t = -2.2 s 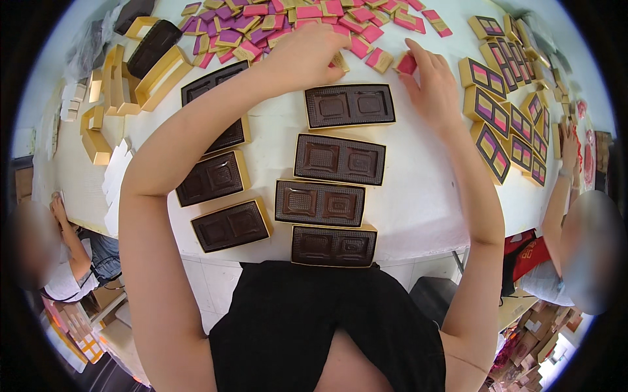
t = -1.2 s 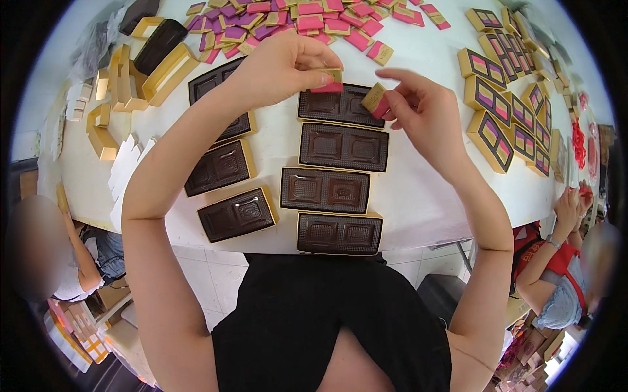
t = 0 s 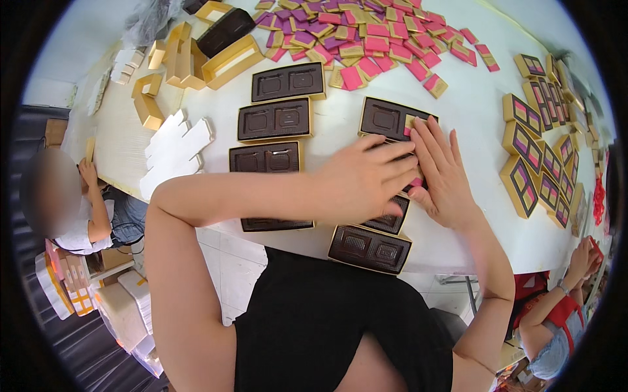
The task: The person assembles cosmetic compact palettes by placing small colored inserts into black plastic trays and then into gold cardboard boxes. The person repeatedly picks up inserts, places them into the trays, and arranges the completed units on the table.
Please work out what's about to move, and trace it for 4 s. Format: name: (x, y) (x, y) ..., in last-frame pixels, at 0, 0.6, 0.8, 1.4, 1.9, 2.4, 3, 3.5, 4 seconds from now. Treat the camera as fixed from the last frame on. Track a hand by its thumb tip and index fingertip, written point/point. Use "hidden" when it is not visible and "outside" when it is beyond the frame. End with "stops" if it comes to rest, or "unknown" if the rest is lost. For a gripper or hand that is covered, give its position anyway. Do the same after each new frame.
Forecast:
gold box with black tray: (397, 120) (397, 120) (397, 120) (397, 120) (397, 120) (397, 120) (397, 120) (398, 114) (489, 118)
gold box with black tray: (391, 165) (391, 165) (391, 165) (391, 165) (391, 165) (391, 165) (391, 165) (392, 156) (472, 152)
gold box with black tray: (378, 210) (378, 210) (378, 210) (378, 210) (378, 210) (378, 210) (378, 210) (378, 210) (379, 126)
gold box with black tray: (369, 249) (369, 249) (369, 249) (369, 249) (369, 249) (369, 249) (369, 249) (369, 249) (395, 168)
pink and gold insert: (416, 125) (407, 114) stops
pink and gold insert: (413, 178) (412, 155) stops
purple and gold insert: hidden hidden (371, 47) (408, 97) hidden hidden (482, 113) stops
purple and gold insert: hidden hidden (352, 52) (374, 90) (346, 75) (359, 119) (385, 163) (421, 153) (458, 144)
left hand: (394, 204)/(407, 169) (328, 35)/(330, 18) (364, 45)/(362, 40) (391, 76)/(383, 72) (336, 76)/(345, 62) (352, 114)/(354, 98) (369, 193)/(400, 154) (351, 261)/(399, 187) (395, 187)/(430, 166)
right hand: (401, 192)/(415, 131) (415, 156)/(413, 111) (437, 117)/(437, 77) (421, 89)/(413, 73) (407, 118)/(385, 105) (402, 137)/(375, 115) (423, 134)/(413, 100) (395, 167)/(396, 113) (480, 136)/(477, 94)

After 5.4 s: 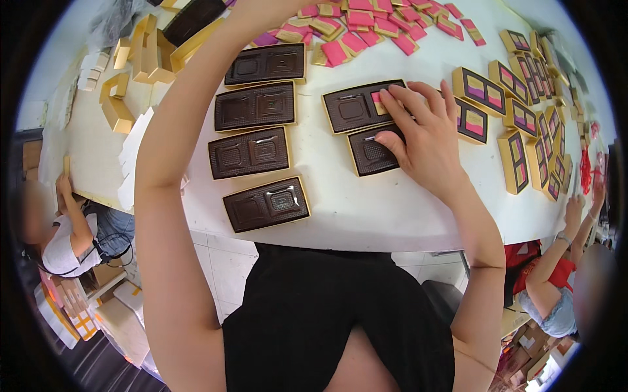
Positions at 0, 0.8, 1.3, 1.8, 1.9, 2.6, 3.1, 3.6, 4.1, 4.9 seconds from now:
purple and gold insert: hidden (363, 83) (356, 109) (336, 91) stops
pink and gold insert: (384, 102) (377, 90) stops
pink and gold insert: hidden hidden hidden hidden hidden (405, 140) (386, 128) stops
left hand: (328, 14)/(329, 6) (342, 84)/(355, 63) (355, 108)/(374, 97) (326, 82)/(344, 40) (307, 24)/(315, 5) (399, 164)/(398, 136) (286, 2)/outside outside outside (348, 122)/(377, 130)
right hand: (374, 137)/(388, 95) (378, 85)/(366, 69) (403, 110)/(396, 88) (376, 153)/(381, 102) (371, 149)/(382, 100) (436, 133)/(448, 101) (389, 169)/(388, 131) (403, 159)/(381, 133) (405, 159)/(381, 132) (400, 153)/(393, 136)

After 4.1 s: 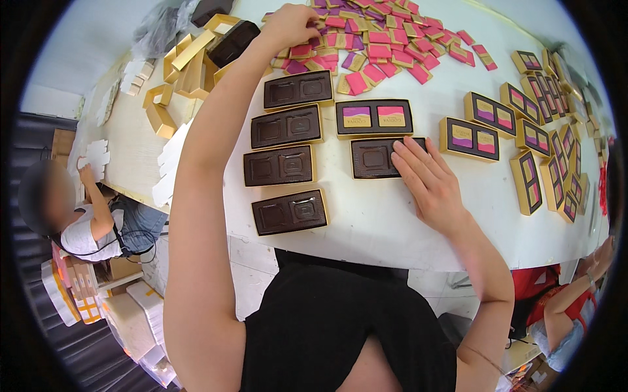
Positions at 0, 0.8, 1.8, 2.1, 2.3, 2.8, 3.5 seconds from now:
gold box with black tray: (374, 118) (374, 118) (386, 156) (477, 177) (504, 153) stops
gold box with black tray: (390, 158) (390, 158) (396, 198) (474, 215) (500, 190) hidden hidden
gold box with black tray: (298, 89) (298, 89) (298, 89) (298, 89) (312, 90) (321, 89) (322, 102)
gold box with black tray: (286, 127) (286, 127) (286, 127) (290, 120) (309, 125) (329, 123) (333, 138)
gold box with black tray: (279, 166) (279, 166) (279, 166) (286, 158) (303, 165) (334, 162) (336, 179)
gold box with black tray: (289, 212) (289, 212) (289, 212) (286, 196) (307, 204) (346, 203) (349, 220)
purple and gold insert: hidden (371, 155) (383, 197) (383, 197) (383, 197) hidden hidden
pink and gold insert: hidden hidden hidden hidden hidden (375, 52) (348, 79)
left hand: (314, 26)/(312, 15) (366, 144)/(391, 152) (290, 228)/(310, 146) (282, 216)/(320, 134) (305, 222)/(342, 147) (354, 209)/(377, 136) (337, 140)/(322, 83)
right hand: (419, 181)/(396, 155) (414, 175)/(406, 158) (382, 210)/(390, 157) (470, 218)/(487, 178) (506, 173)/(513, 147) (387, 51)/(380, 39) (353, 71)/(343, 65)

